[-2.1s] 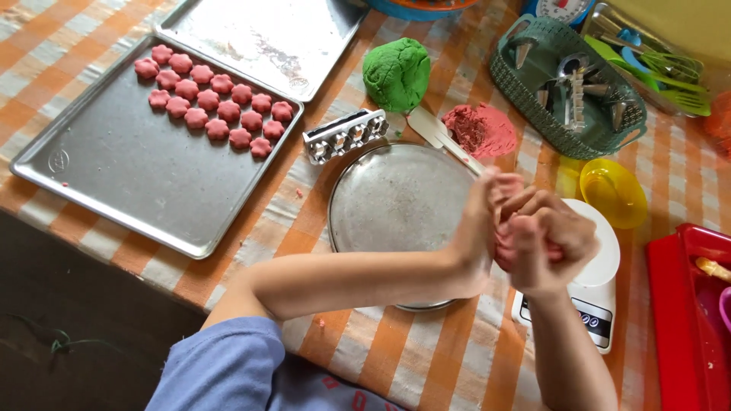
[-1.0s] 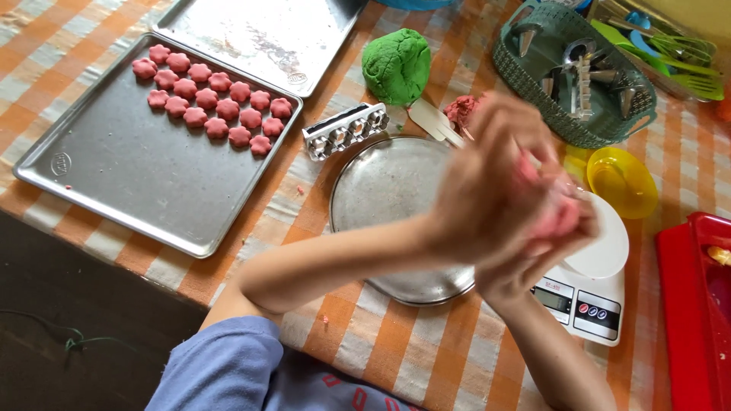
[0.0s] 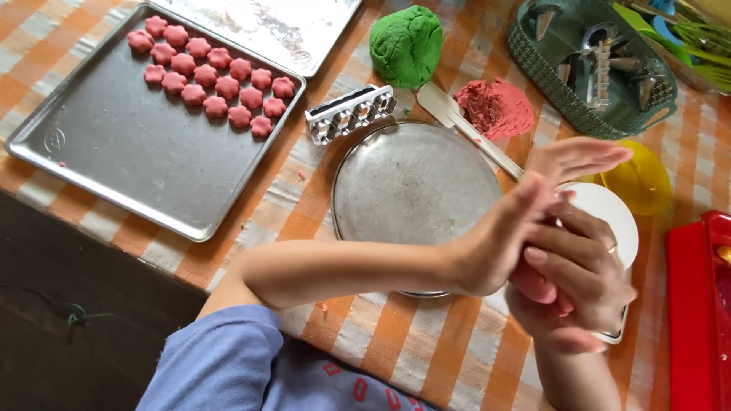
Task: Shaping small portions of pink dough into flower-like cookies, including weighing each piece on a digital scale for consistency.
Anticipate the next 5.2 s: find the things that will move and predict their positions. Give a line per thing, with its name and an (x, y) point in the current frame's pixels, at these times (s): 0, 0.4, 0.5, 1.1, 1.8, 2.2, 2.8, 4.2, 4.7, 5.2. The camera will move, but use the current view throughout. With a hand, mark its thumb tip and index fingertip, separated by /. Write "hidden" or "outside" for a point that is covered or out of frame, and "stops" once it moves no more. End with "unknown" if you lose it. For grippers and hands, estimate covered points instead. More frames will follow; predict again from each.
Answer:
kneaded piece of pink dough: (539, 283) (572, 303) (603, 300) (592, 189) (575, 274) (548, 269) (546, 172) (520, 191) (464, 213) (430, 211)
left hand: (538, 183)/(612, 156) (594, 233)/(624, 203) (616, 353)/(661, 267) (580, 136)/(604, 169) (595, 237)/(653, 182) (598, 230)/(566, 232) (595, 152)/(573, 140) (510, 207)/(507, 177) (458, 223)/(436, 199) (350, 257)/(368, 166)
right hand: (570, 318)/(536, 275) (594, 346)/(563, 300) (636, 340)/(618, 299) (512, 306)/(554, 225) (627, 290)/(601, 250) (568, 306)/(604, 228) (542, 189)/(536, 210) (580, 163)/(521, 176) (481, 168)/(470, 191) (408, 143)/(405, 130)

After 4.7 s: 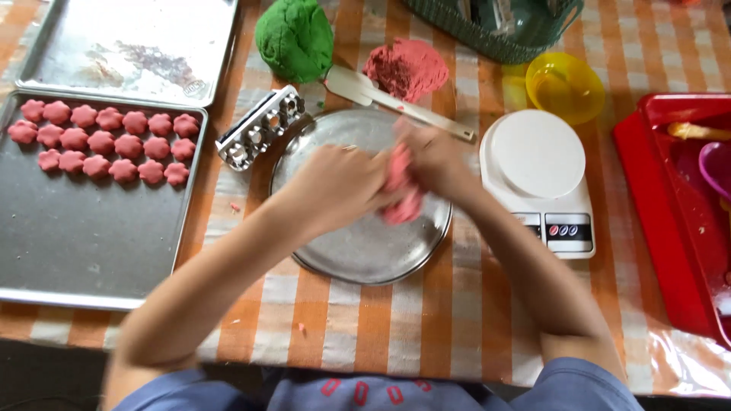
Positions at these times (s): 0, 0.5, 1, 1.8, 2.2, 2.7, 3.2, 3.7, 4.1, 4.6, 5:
kneaded piece of pink dough: (401, 185) (372, 193) (367, 203) (366, 203) (349, 170) (353, 183) (363, 216) (369, 228) stops
left hand: (397, 198)/(371, 180) (314, 264)/(301, 169) (319, 257)/(305, 165) (315, 265)/(299, 169) (315, 263)/(299, 170) (316, 267)/(300, 173) (316, 270)/(305, 174) (318, 270)/(300, 171) (316, 267)/(297, 152) (322, 276)/(304, 166) (318, 277)/(298, 166)
right hand: (399, 135)/(401, 161) (324, 135)/(321, 122) (303, 153)/(309, 109) (320, 151)/(345, 178) (361, 188)/(375, 201) (317, 166)/(340, 158) (316, 167)/(345, 180) (288, 196)/(289, 140) (285, 188)/(292, 125) (284, 193)/(272, 174) (300, 190)/(274, 158)

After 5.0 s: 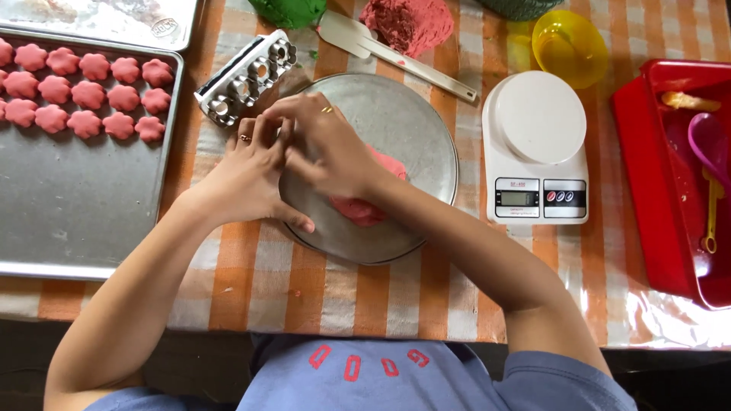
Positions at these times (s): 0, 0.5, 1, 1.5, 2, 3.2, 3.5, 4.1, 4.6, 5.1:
kneaded piece of pink dough: (368, 192) (365, 201) (391, 203) (386, 173) (378, 175) (357, 169) (384, 179) (370, 150) (368, 156) (372, 160)
left hand: (318, 245)/(292, 125) (318, 244)/(294, 124) (319, 245)/(302, 125) (321, 241)/(308, 127) (319, 241)/(305, 128) (346, 140)/(336, 150) (346, 173)/(341, 152) (360, 183)/(355, 171) (361, 178)/(359, 171) (363, 187)/(367, 184)
right hand: (297, 152)/(269, 114) (317, 180)/(334, 163) (350, 157)/(383, 172) (356, 121)/(371, 123) (356, 122)/(378, 137) (352, 120)/(376, 159) (376, 155)/(403, 150) (390, 191)/(393, 172) (385, 194)/(388, 179) (383, 179)/(370, 167)

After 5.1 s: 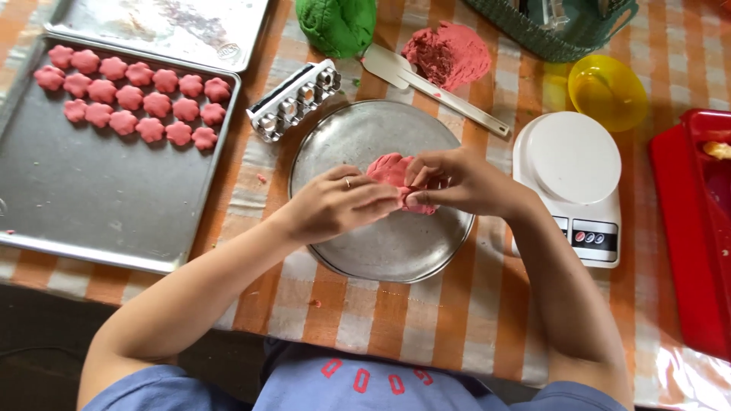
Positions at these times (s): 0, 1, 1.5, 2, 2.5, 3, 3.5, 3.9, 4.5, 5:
kneaded piece of pink dough: (400, 183) (401, 158) (364, 172) (385, 162) (393, 170) (397, 174) (393, 163) (392, 165) (409, 178) (398, 169)
left hand: (389, 207)/(393, 204) (380, 194)/(374, 165) (363, 175)/(368, 159) (374, 175)/(365, 156) (387, 203)/(381, 193) (388, 192)/(389, 181) (391, 203)/(398, 170) (376, 181)/(367, 171) (385, 194)/(383, 180) (391, 184)/(380, 174)
right hand: (409, 201)/(398, 189) (414, 182)/(417, 162) (385, 205)/(381, 161) (409, 157)/(418, 167) (403, 215)/(405, 199) (404, 196)/(403, 183) (396, 184)/(411, 183) (407, 183)/(410, 179) (418, 184)/(410, 186) (406, 193)/(414, 185)

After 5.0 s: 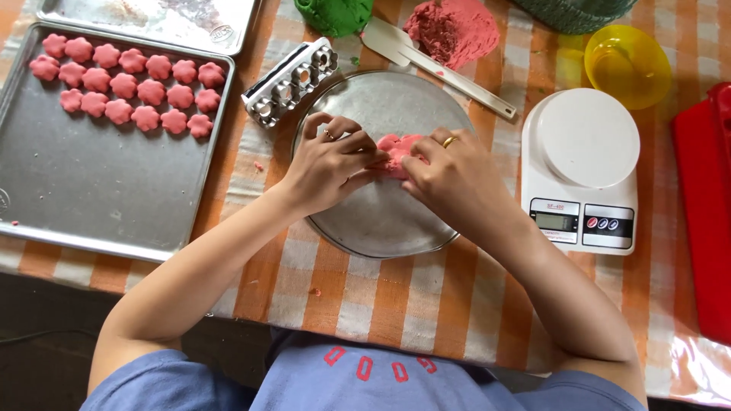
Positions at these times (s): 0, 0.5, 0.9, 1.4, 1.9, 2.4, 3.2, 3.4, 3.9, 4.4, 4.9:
kneaded piece of pink dough: (397, 155) (404, 161) (408, 158) (389, 155) (390, 151) (387, 135) (384, 163) (378, 163) (389, 165) (379, 166) (374, 172)
left hand: (390, 172)/(379, 161) (388, 180)/(385, 154) (385, 165)/(390, 149) (379, 164)/(379, 141) (384, 157)/(385, 136) (374, 141)/(378, 111) (380, 176)/(378, 138) (384, 173)/(379, 150) (385, 182)/(382, 141) (378, 178)/(379, 139) (377, 182)/(374, 154)
right hand: (406, 180)/(415, 172) (411, 164)/(405, 161) (418, 170)/(413, 139) (402, 167)/(412, 158) (395, 149)/(402, 150) (396, 165)/(394, 122) (389, 175)/(388, 150) (388, 173)/(387, 159) (409, 192)/(406, 154) (383, 194)/(376, 155) (384, 182)/(374, 149)

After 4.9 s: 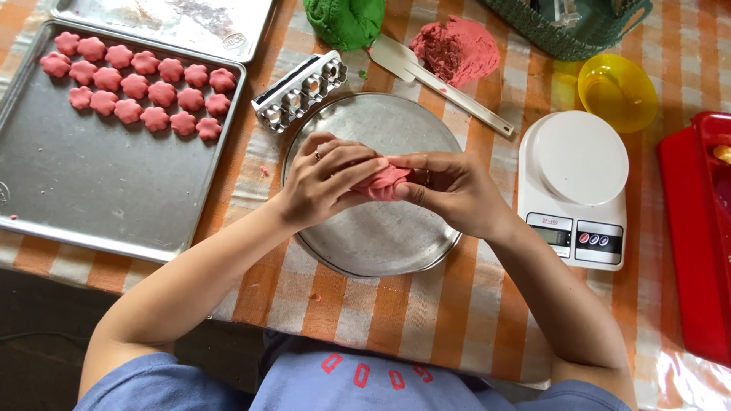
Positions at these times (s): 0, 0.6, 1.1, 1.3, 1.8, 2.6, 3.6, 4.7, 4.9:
kneaded piece of pink dough: (383, 180) (389, 165) (387, 183) (387, 186) (388, 174) (382, 174) (383, 190) (371, 173) (374, 176)
left hand: (385, 191)/(384, 164) (383, 180)/(382, 150) (383, 197)/(389, 167) (383, 191)/(390, 172) (382, 188)/(388, 158) (379, 186)/(383, 150) (387, 200)/(391, 178) (378, 180)/(362, 159) (386, 187)/(371, 169)
right hand: (392, 190)/(384, 158) (410, 176)/(401, 142) (400, 191)/(402, 169) (401, 186)/(402, 176) (392, 192)/(395, 155) (403, 184)/(398, 161) (390, 192)/(375, 158) (378, 188)/(382, 147) (381, 193)/(385, 151)

